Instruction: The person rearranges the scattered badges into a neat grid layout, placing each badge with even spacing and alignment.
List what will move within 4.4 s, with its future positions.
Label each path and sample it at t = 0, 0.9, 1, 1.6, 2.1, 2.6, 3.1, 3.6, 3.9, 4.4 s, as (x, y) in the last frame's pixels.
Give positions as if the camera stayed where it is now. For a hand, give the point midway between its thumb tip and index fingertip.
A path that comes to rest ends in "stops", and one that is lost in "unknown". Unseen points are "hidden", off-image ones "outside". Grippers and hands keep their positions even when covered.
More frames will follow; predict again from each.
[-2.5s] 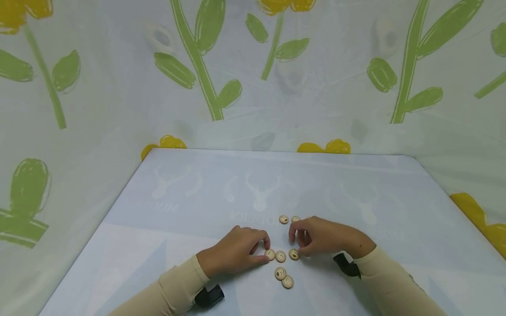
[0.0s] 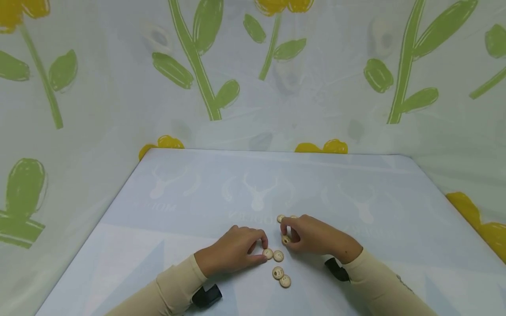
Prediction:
right hand: (284, 243) (281, 236) (281, 235) (281, 234) (281, 233) (281, 233) (281, 235) (282, 241) (280, 246) (277, 254)

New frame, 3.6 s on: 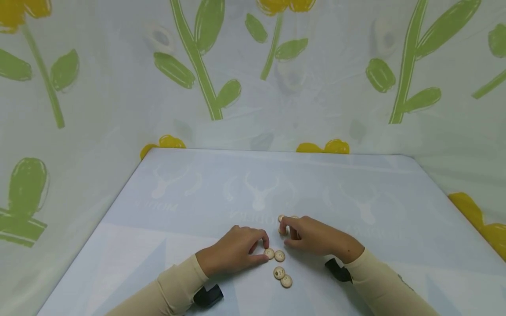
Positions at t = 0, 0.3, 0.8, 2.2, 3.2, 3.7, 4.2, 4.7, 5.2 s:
pale round wooden badge: (279, 256) (279, 256) (279, 256) (279, 256) (280, 253) (284, 246) (288, 239) (291, 235) (294, 232)
right hand: (283, 241) (281, 246) (278, 254) (278, 259) (280, 255) (283, 248) (287, 243) (290, 238) (293, 235)

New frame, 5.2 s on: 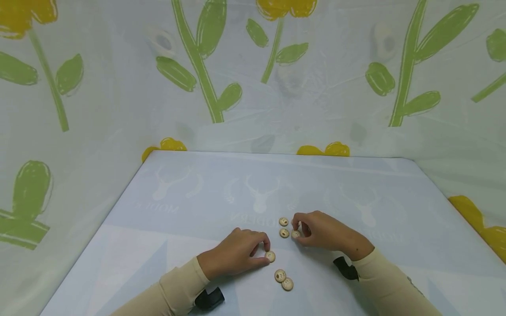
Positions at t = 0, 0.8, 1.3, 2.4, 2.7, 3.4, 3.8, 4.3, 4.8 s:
right hand: (294, 238) (296, 236) (295, 236) (295, 235) (294, 236) (290, 244) (287, 253) (284, 264) (280, 275)

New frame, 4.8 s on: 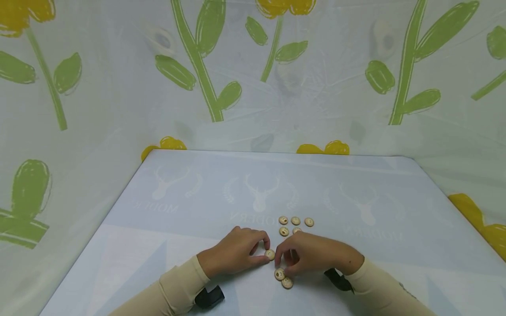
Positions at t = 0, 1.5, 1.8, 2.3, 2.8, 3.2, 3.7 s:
round wooden badge with dark mark: (279, 274) (279, 275) (279, 275) (281, 272) (286, 261) (289, 253) (293, 247)
right hand: (280, 274) (277, 279) (278, 278) (280, 276) (285, 265) (289, 256) (292, 250)

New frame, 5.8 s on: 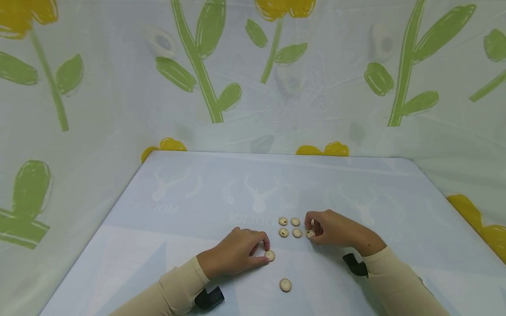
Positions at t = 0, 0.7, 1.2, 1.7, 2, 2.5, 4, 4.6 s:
right hand: (308, 236) (308, 236) (309, 236) (308, 236) (308, 236) (308, 236) (293, 259) (289, 273)

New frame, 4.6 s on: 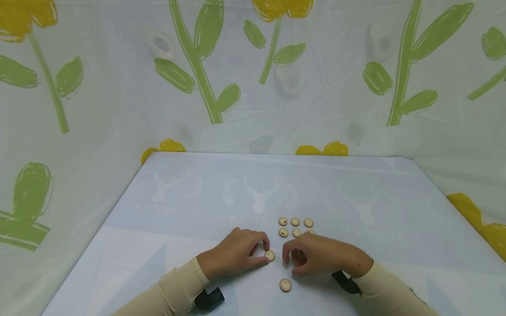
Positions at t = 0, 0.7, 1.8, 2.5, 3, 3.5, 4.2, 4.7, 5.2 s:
pale round wooden badge: (285, 285) (285, 285) (285, 285) (286, 282) (291, 267) (296, 259) (303, 250) (307, 246) (311, 246)
right hand: (288, 272) (284, 285) (283, 289) (283, 284) (290, 272) (294, 263) (301, 253) (306, 249) (310, 247)

